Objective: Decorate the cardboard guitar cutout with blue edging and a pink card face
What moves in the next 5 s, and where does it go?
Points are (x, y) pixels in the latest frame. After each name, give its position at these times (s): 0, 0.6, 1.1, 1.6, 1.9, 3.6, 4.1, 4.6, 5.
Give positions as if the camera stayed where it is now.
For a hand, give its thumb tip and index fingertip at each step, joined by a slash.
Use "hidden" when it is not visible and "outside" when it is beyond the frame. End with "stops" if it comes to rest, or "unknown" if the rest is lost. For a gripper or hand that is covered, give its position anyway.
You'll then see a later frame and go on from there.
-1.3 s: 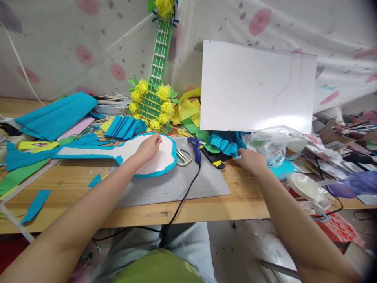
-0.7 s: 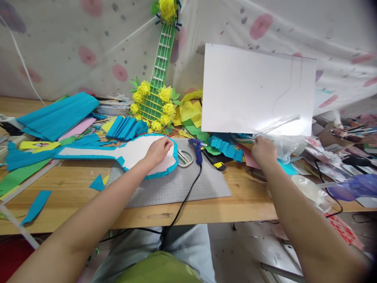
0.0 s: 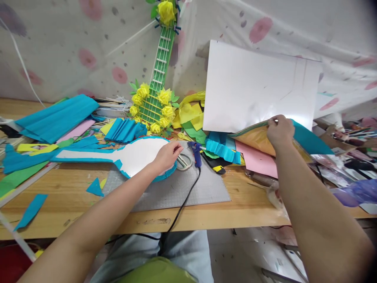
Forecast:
plastic-wrapped pack of coloured card: (277, 138) (257, 123) (225, 101) (187, 79) (180, 79) (81, 156) (87, 154) (63, 133) (19, 128)
left hand: (182, 148)/(181, 153) (181, 151)/(184, 150) (179, 137)/(179, 142) (161, 105)/(178, 105) (152, 104)/(160, 96) (117, 171)/(118, 154) (84, 150)/(76, 145) (30, 133)/(36, 130) outside/(1, 96)
right hand: (271, 122)/(268, 121) (296, 88)/(297, 86) (290, 46)/(289, 48) (259, 8)/(261, 17) (242, 28)/(248, 36) (129, 141)/(132, 138) (116, 137)/(114, 131) (108, 132)/(108, 122) (131, 131)/(132, 132)

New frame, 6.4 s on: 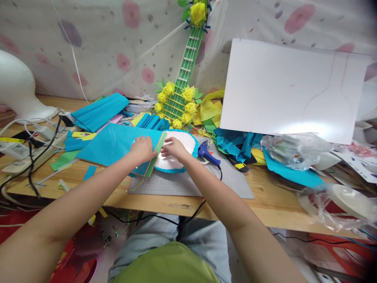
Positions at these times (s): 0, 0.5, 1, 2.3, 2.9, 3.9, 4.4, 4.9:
plastic-wrapped pack of coloured card: (120, 148) (117, 147) (116, 146) (110, 144) (106, 147) stops
pink card sheet: hidden hidden (151, 149) (146, 146) (143, 150) (146, 153) stops
left hand: (156, 151)/(148, 142) (151, 149)/(148, 143) (149, 146)/(152, 140) (139, 142)/(139, 137) (141, 141)/(138, 137) (144, 146)/(143, 141) (143, 144)/(141, 140) (143, 144)/(141, 139)
right hand: (161, 149)/(164, 142) (160, 149)/(161, 144) (161, 145)/(162, 141) (155, 138)/(155, 138) (150, 139)/(151, 139) (155, 134)/(157, 135) (147, 147)/(150, 151) (149, 147)/(150, 152)

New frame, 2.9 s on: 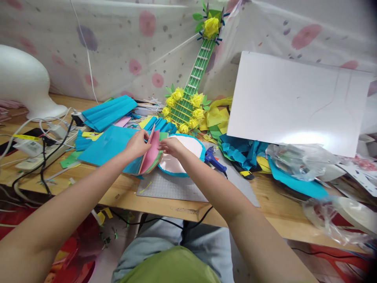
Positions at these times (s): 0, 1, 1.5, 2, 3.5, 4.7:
pink card sheet: (152, 153) (154, 156) (153, 156) (152, 157) (156, 153) (170, 145)
left hand: (151, 144)/(148, 140) (153, 149)/(153, 144) (153, 147)/(151, 142) (153, 147)/(151, 142) (158, 149)/(155, 149) (151, 145)/(154, 143)
right hand: (160, 142)/(161, 143) (164, 138)/(166, 138) (157, 150)/(160, 154) (158, 150)/(160, 155) (160, 142)/(159, 144) (188, 137)/(193, 139)

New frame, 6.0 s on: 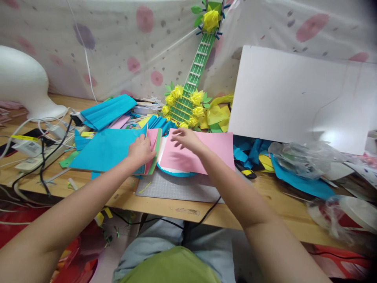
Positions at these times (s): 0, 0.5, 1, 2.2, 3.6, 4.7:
plastic-wrapped pack of coloured card: (113, 151) (110, 151) (109, 151) (110, 151) (123, 147) (135, 91)
pink card sheet: (152, 145) (149, 146) (153, 143) (193, 153) stops
left hand: (153, 150)/(149, 145) (149, 146)/(147, 145) (144, 143)/(147, 142) (144, 146)/(142, 133) (134, 131)/(132, 116) (122, 75)/(116, 73)
right hand: (173, 138)/(172, 135) (148, 144)/(155, 139) (163, 134)/(165, 128) (176, 147)/(181, 143) (150, 140)/(153, 132) (195, 91)/(181, 91)

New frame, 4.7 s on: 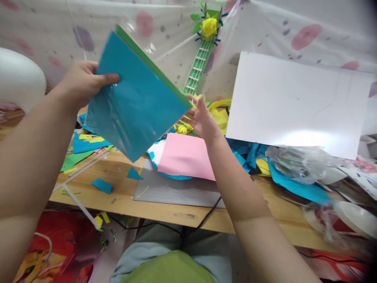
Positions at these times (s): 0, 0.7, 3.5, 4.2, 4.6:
plastic-wrapped pack of coloured card: (134, 96) (99, 118) hidden (290, 179) (290, 179)
pink card sheet: (190, 156) (190, 156) (190, 156) (194, 158) (185, 150)
left hand: (122, 81)/(116, 78) (89, 121)/(75, 108) (150, 146)/(152, 139) (144, 152)/(153, 140) (136, 154)/(142, 139)
right hand: (194, 98)/(180, 96) (132, 128)/(134, 122) unknown

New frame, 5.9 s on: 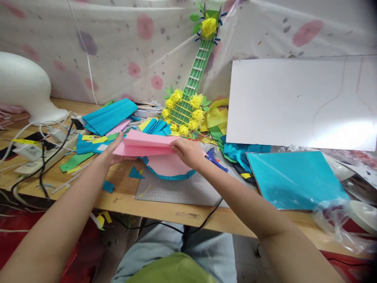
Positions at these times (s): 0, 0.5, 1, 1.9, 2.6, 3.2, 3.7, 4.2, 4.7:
pink card sheet: (150, 151) (165, 153) stops
pink card sheet: (150, 140) (183, 125) (164, 135) (120, 111) (116, 119) (118, 116) (117, 119) stops
large white board: (303, 104) (303, 104) (303, 104) (303, 104) (293, 90) (329, 112) stops
crumpled yellow crepe paper: (216, 116) (216, 116) (216, 116) (216, 116) (230, 113) (237, 115) stops
ruffled blue crepe paper: (243, 153) (243, 153) (243, 153) (243, 153) (272, 142) (263, 139) stops
left hand: (126, 131)/(135, 140) (138, 152)/(133, 150) (125, 122)/(137, 127) (105, 129)/(101, 125) (102, 131)/(94, 127) (122, 131)/(119, 124) (128, 133)/(126, 130) (127, 142)/(125, 145) (125, 155)/(132, 144)
right hand: (171, 150)/(171, 152) (199, 109)/(195, 107) (187, 122)/(186, 120) (212, 140)/(209, 139) (235, 141)/(231, 141) (231, 141)/(226, 139) (221, 141)/(217, 140) (214, 152)/(219, 154) (212, 161)/(216, 157)

